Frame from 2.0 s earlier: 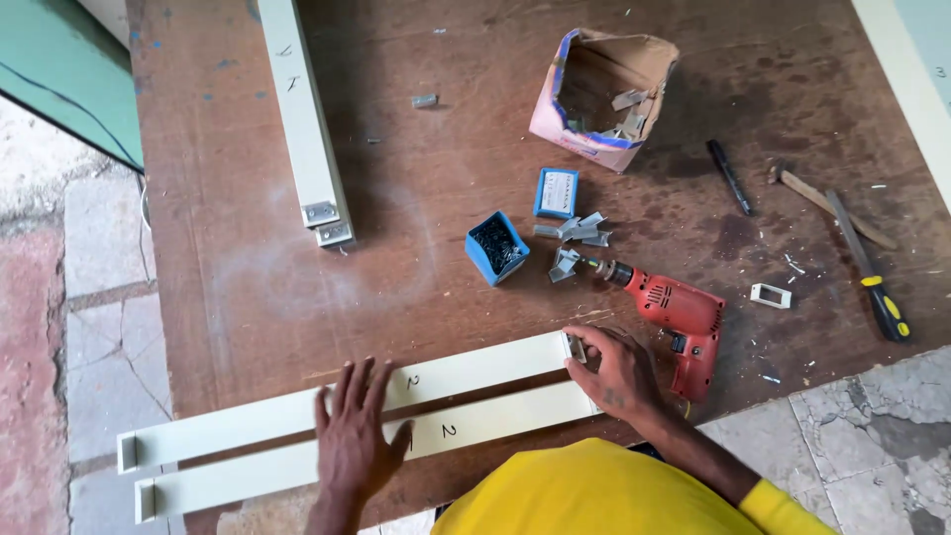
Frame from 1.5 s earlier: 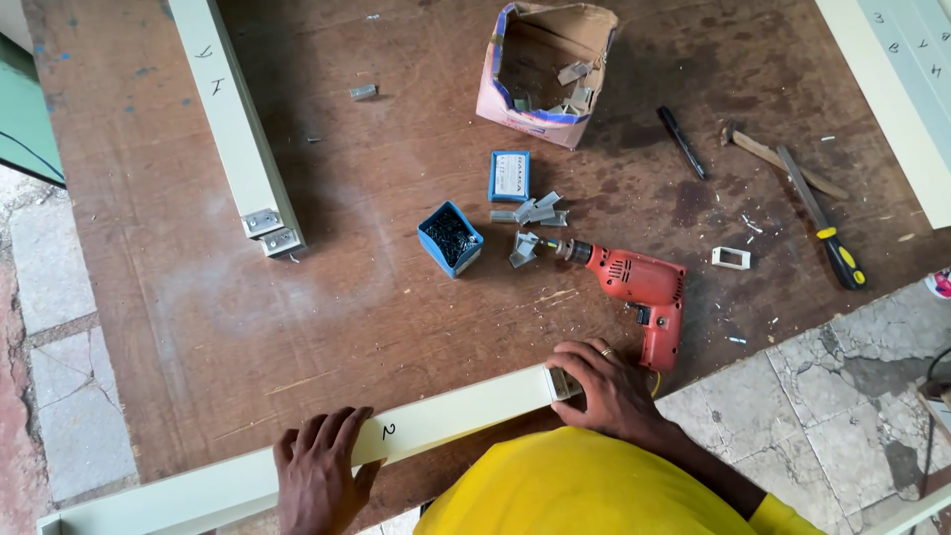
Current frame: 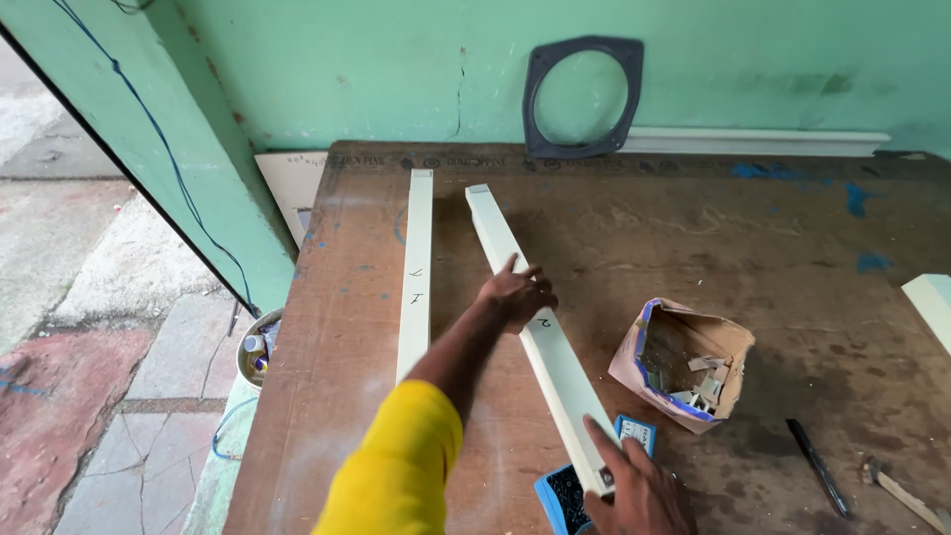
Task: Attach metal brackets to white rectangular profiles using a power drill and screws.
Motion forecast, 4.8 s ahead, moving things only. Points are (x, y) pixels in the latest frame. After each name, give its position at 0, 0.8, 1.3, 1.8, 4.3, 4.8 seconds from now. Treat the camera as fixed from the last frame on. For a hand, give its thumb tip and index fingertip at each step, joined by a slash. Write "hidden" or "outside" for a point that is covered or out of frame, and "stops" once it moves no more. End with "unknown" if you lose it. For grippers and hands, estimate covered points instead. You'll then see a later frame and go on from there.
white profile marked 2 B: (532, 315) (536, 296) (523, 281) (446, 292) hidden hidden
white profile marked 2 Y: (525, 327) (524, 303) (508, 287) hidden hidden hidden
small metal angle bracket: hidden (515, 329) (611, 363) stops
left hand: (517, 321)/(551, 302) (502, 339)/(506, 321) (521, 386)/(522, 368) (412, 451)/(380, 401) unknown
right hand: (590, 501)/(588, 418) (605, 465)/(601, 389) (575, 456)/(571, 376) (440, 456)/(457, 388) outside outside

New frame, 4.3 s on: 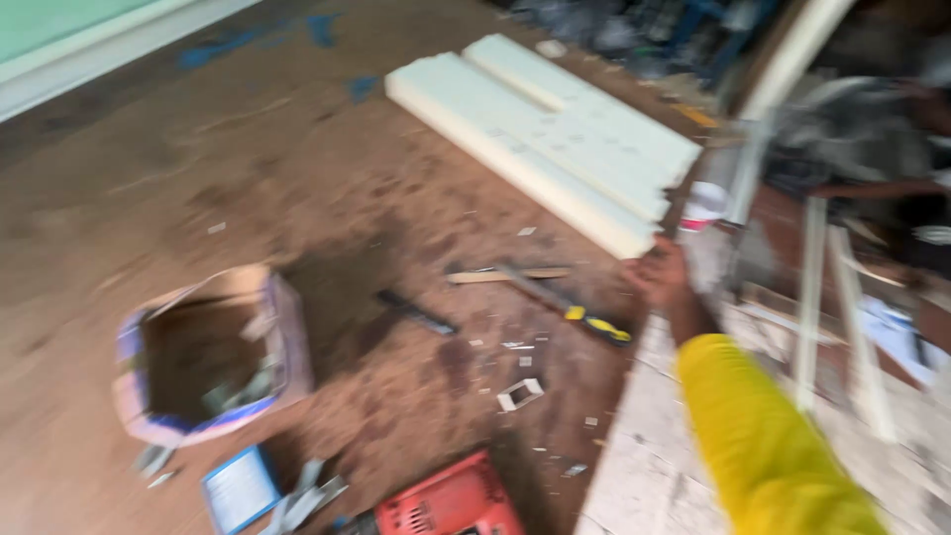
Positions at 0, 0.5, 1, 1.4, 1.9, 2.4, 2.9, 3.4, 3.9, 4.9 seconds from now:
white profile marked 3 B: (513, 166) (491, 208) (389, 271) outside outside outside outside outside outside outside
white profile marked 3 Y: (508, 180) (485, 222) (404, 276) outside outside outside outside outside outside outside
red power drill: (446, 502) (446, 502) (446, 502) (446, 502) (446, 502) (436, 503) (479, 442) (468, 497) stops
right hand: (654, 235)/(641, 239) (570, 300)/(580, 289) (590, 428)/(573, 410) outside outside outside/(460, 521) (507, 489)/(513, 417) outside outside outside

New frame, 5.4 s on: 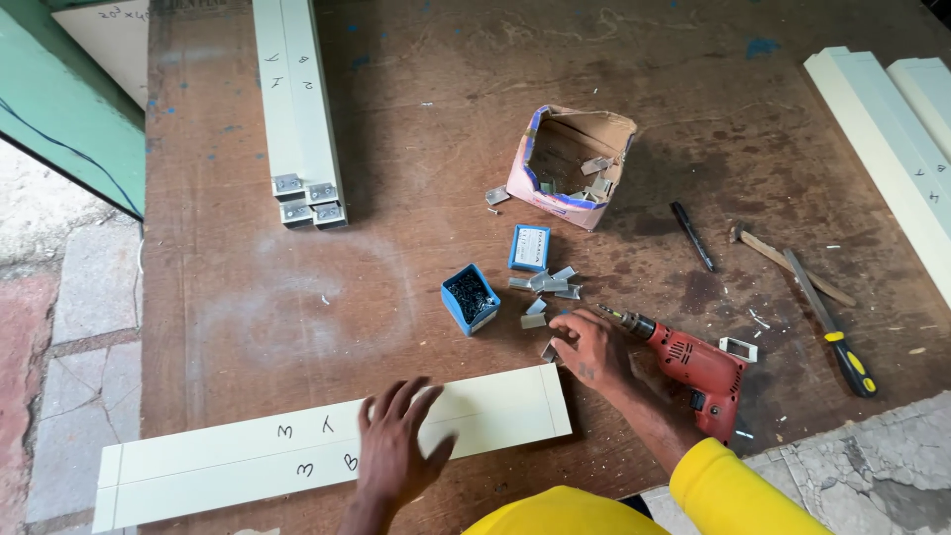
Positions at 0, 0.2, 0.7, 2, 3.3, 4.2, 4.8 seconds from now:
red power drill: (698, 364) (698, 364) (698, 364) (704, 362) (681, 420) (696, 429) (711, 422)
small metal angle bracket: (550, 351) (551, 353) (550, 376) (558, 379) stops
small black screw: hidden hidden hidden (481, 273) (518, 323) (551, 323) (566, 301)
left hand: (448, 438)/(436, 384) (467, 328)/(471, 319) (475, 295)/(468, 293) (481, 279)/(488, 267) (509, 318)/(516, 325) (536, 324)/(552, 322) (534, 410)/(513, 387)
right hand: (554, 341)/(555, 325) (552, 344)/(545, 333) (553, 374)/(560, 370) (707, 411)/(751, 384) (695, 462)/(699, 397) (709, 473)/(710, 398) (729, 467)/(730, 396)

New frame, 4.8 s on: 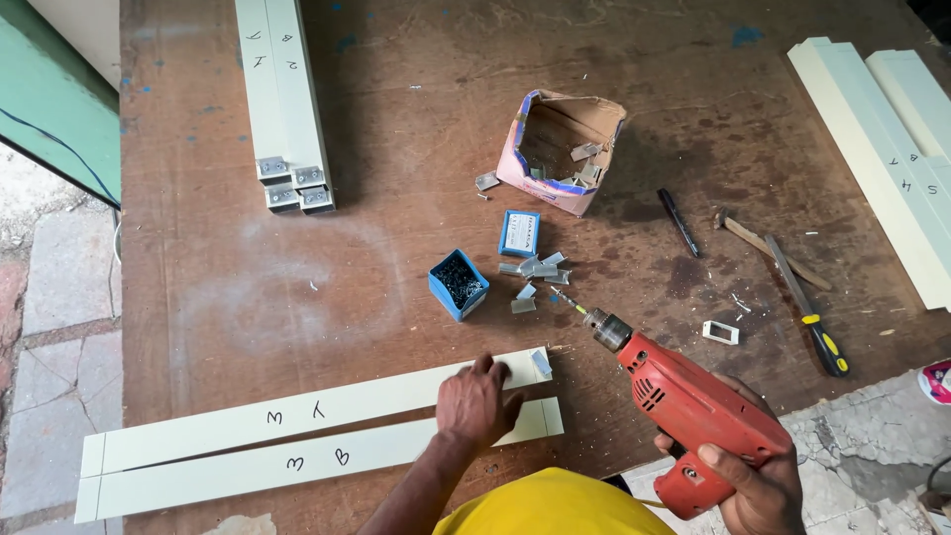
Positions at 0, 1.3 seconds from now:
red power drill: (695, 406) (648, 408)
small black screw: (554, 290) (537, 359)
left hand: (521, 397)/(500, 375) (534, 384)/(525, 348)
right hand: (710, 450)/(711, 382) (654, 443)/(660, 381)

